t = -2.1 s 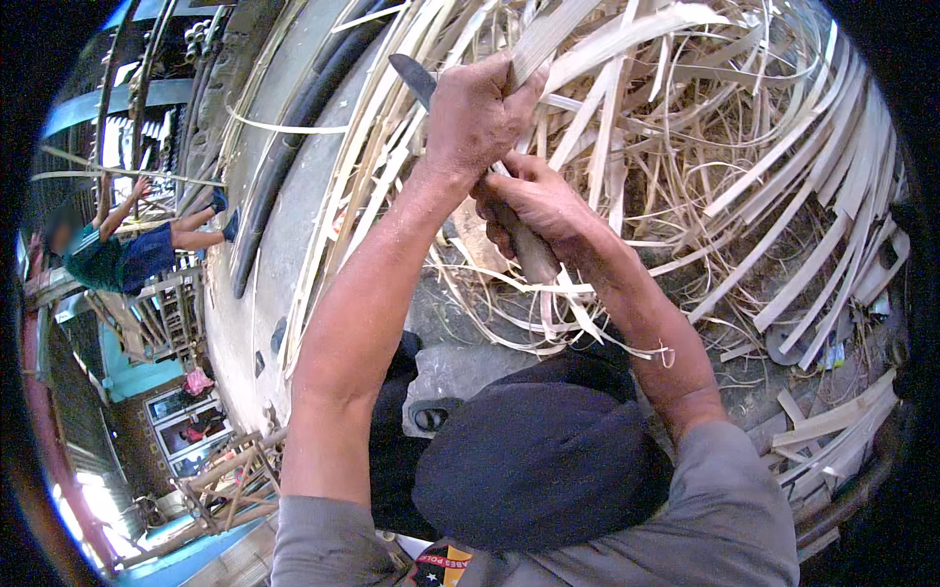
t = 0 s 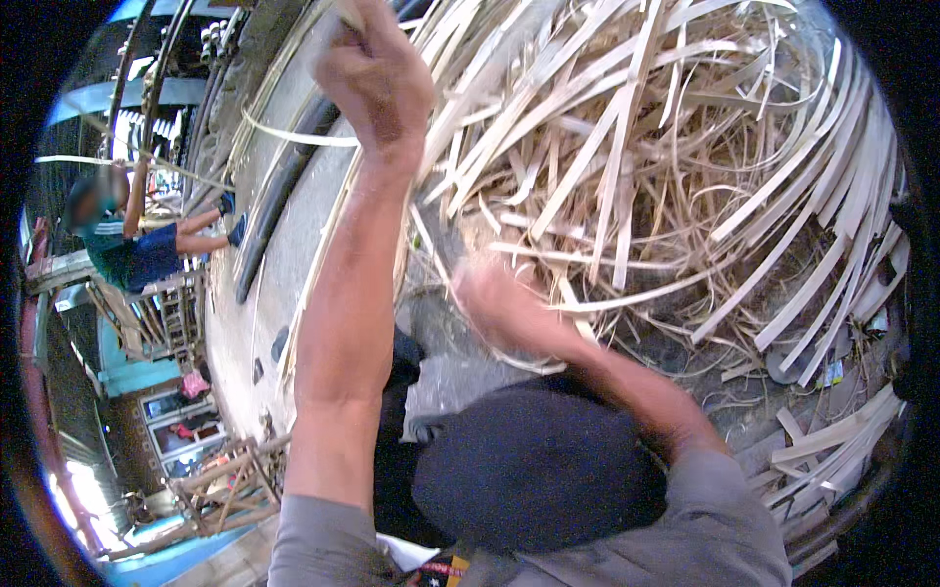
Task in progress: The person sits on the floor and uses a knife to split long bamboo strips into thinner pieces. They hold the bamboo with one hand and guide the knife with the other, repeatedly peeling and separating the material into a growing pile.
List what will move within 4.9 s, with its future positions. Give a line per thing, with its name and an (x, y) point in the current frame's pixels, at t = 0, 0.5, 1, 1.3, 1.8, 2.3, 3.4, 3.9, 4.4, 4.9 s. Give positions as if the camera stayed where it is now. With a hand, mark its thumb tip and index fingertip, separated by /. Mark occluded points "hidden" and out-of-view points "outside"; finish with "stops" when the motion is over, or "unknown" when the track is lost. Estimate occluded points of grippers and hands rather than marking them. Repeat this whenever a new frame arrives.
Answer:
knife with wooden handle: (444, 260) (440, 260) (441, 273) (406, 265) (450, 201) (320, 278) (398, 142) (311, 270) (239, 187) (175, 255)
long pale bamboo strip: (350, 15) (339, 23) (404, 132) (333, 139) (270, 240) (314, 155) (258, 223) (251, 124) (257, 39) hidden
left hand: (376, 2)/(398, 63) (343, 8)/(372, 65) (429, 123)/(425, 161) (339, 117)/(357, 173) (182, 203)/(212, 225) (252, 22)/(255, 97) (147, 76)/(191, 112) unknown
right hand: (584, 199)/(541, 200) (453, 271)/(458, 293) (438, 282)/(445, 266) (374, 232)/(380, 244) (446, 225)/(440, 218) (285, 261)/(304, 273) (403, 186)/(396, 173) (312, 297)/(319, 299) (297, 220)/(307, 217) (173, 283)/(175, 241)

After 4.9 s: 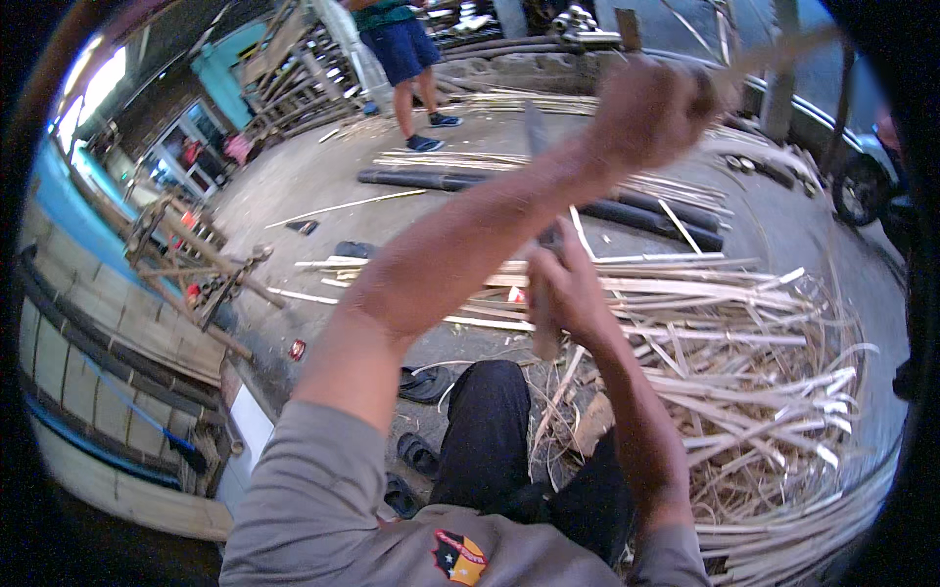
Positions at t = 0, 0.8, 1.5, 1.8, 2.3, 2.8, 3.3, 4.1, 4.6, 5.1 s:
knife with wooden handle: (548, 238) (565, 168) (463, 228) (453, 222) (450, 216) (437, 230) (479, 207) (551, 224) (462, 253) (437, 232)
long pale bamboo strip: (734, 73) (449, 123) outside (478, 55) (465, 84) (424, 147) (432, 145) (455, 153) (497, 92) (420, 52)
left hand: (728, 110)/(689, 108) outside outside outside (517, 19)/outside outside/(450, 6) outside/(405, 11) outside/(441, 4) (521, 84)/(494, 113) (460, 36)/(442, 104)
right hand: (532, 255)/(545, 218) (559, 225)/(541, 242) (471, 262)/(472, 283) (457, 256)/(460, 283) (451, 251)/(462, 267) (437, 264)/(450, 273) (495, 237)/(484, 259) (485, 229)/(499, 247) (462, 284)/(462, 281) (423, 202)/(421, 198)

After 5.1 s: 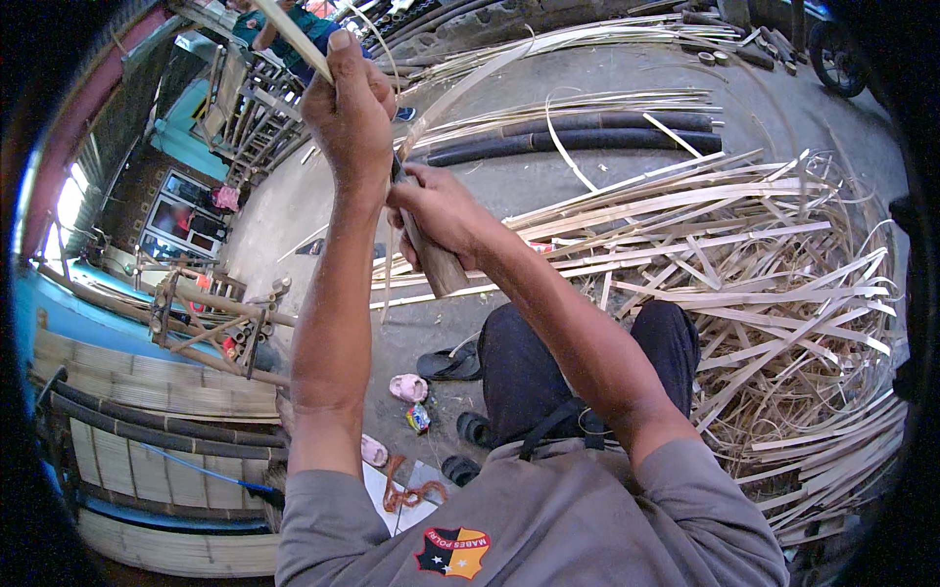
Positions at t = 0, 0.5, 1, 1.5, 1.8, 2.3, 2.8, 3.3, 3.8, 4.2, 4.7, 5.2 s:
knife with wooden handle: (411, 220) (443, 177) (500, 182) (429, 155) (515, 191) (483, 217) (430, 240) (413, 252) (401, 260) (407, 277) (398, 284) (400, 254)
long pale bamboo strip: (320, 65) (372, 171) (298, 191) (409, 146) (508, 69) (424, 165) (353, 195) (338, 215) (324, 224) (330, 243) (320, 243) (311, 249)
left hand: (342, 36)/(358, 103) (257, 94)/(304, 132) (166, 132)/(199, 157) unknown
right hand: (386, 198)/(385, 193) (434, 203)/(429, 197) (497, 213)/(486, 191) (428, 188)/(440, 193) (478, 155)/(490, 173) (489, 239)/(487, 217) (442, 260)/(465, 279) (433, 269)/(455, 296) (425, 285)/(449, 307) (419, 309)/(443, 326) (403, 306)/(425, 315) (398, 264)/(406, 282)

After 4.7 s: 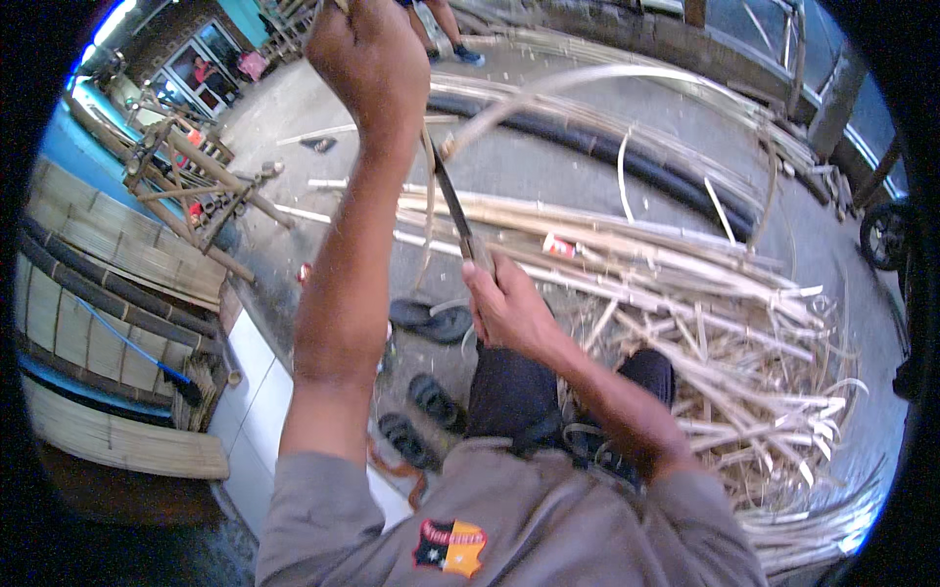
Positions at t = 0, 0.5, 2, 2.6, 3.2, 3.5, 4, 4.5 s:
knife with wooden handle: (463, 232) (513, 208) (509, 183) (495, 231) (480, 215) (484, 264) stops
long pale bamboo strip: (427, 147) (411, 147) (363, 178) (468, 120) (381, 157) (415, 175) (403, 193) (395, 196)
left hand: outside/(376, 10) outside/(373, 15) (288, 90)/(326, 123) (465, 103)/(466, 133) (383, 138)/(412, 169) (410, 153)/(430, 184) (403, 168)/(430, 192) (394, 173)/(423, 196)
right hand: (464, 259)/(472, 276) (513, 220)/(496, 239) (498, 193)/(501, 198) (472, 215)/(476, 214) (484, 249)/(489, 246) (484, 279)/(499, 277) (485, 265)/(501, 271) (480, 267)/(498, 268)

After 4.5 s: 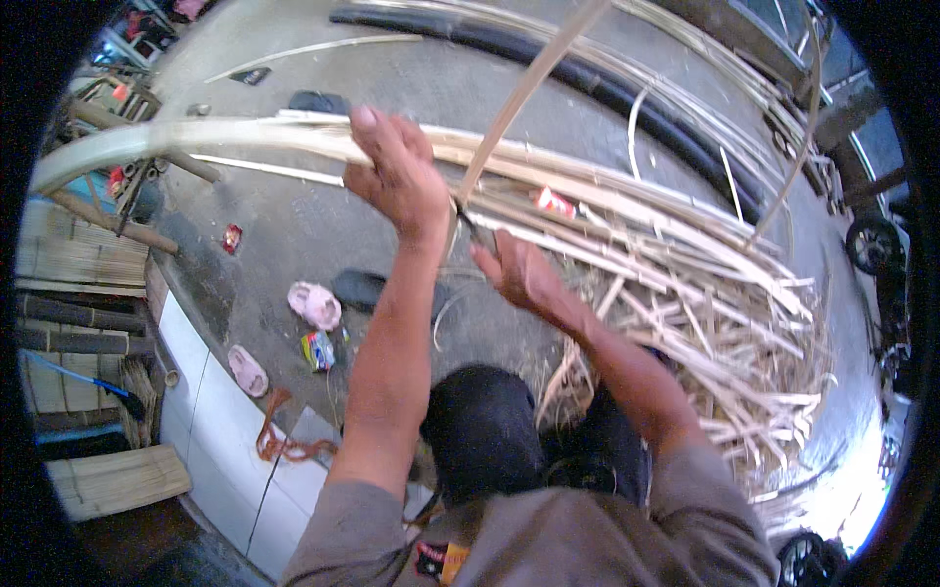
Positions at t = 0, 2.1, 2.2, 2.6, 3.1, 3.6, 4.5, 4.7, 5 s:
knife with wooden handle: (473, 230) (471, 219) (471, 220) (455, 261) (452, 274) (649, 294) (623, 391) (609, 394) (609, 395)
long pale bamboo strip: (345, 144) (399, 139) (398, 143) (309, 219) (304, 254) (747, 281) (759, 387) (719, 420) (716, 399)
left hand: (343, 101)/(396, 143) (400, 101)/(431, 146) (399, 103)/(431, 148) (307, 175)/(354, 204) (310, 204)/(346, 246) (836, 110)/(805, 168) (786, 383)/(749, 389) (781, 383)/(738, 391) (789, 356)/(753, 370)
right hand: (471, 243)/(495, 243) (465, 236)/(482, 233) (467, 236)/(483, 233) (459, 280)/(473, 275) (455, 298)/(473, 292) (655, 329)/(665, 327) (612, 410)/(626, 401) (600, 415)/(605, 417) (600, 410)/(591, 417)

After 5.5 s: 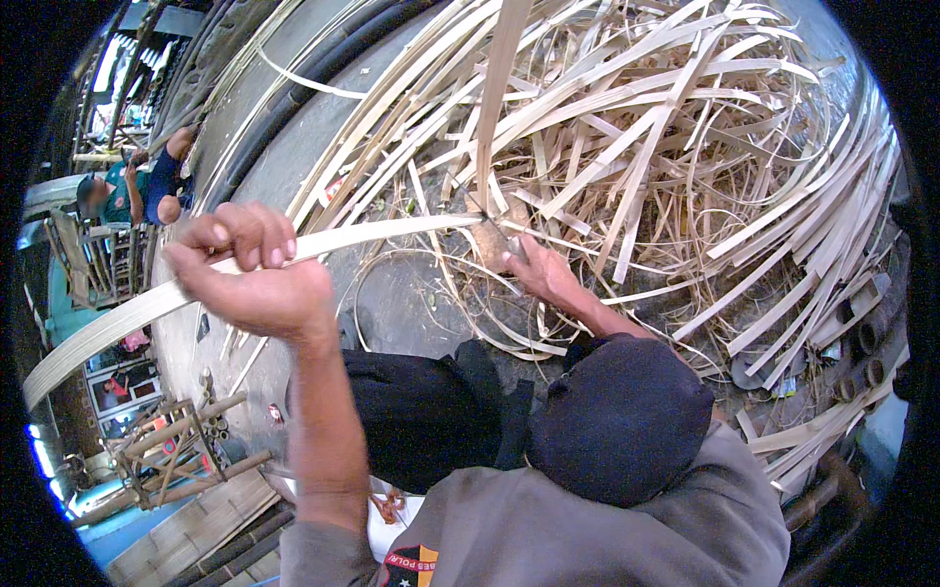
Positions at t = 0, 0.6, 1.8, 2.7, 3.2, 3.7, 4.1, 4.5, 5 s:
knife with wooden handle: (496, 232) (464, 236) (498, 223) (515, 259) (514, 257) (491, 258) (528, 279) stops
long pale bamboo strip: (305, 245) (388, 251) (354, 263) (364, 222) (253, 220) (461, 112) (641, 92) (724, 136) (700, 205)
left hand: (160, 252)/(228, 248) (254, 248)/(327, 261) (245, 268)/(301, 263) (228, 217)/(302, 218) (60, 302)/(150, 184) unknown
right hand: (505, 258)/(522, 250) (468, 262)/(496, 261) (493, 258)/(510, 253) (516, 274)/(535, 276) (515, 274)/(540, 266) (510, 253)/(508, 241) (608, 253)/(585, 280) (662, 240)/(626, 252) (698, 220)/(670, 223)

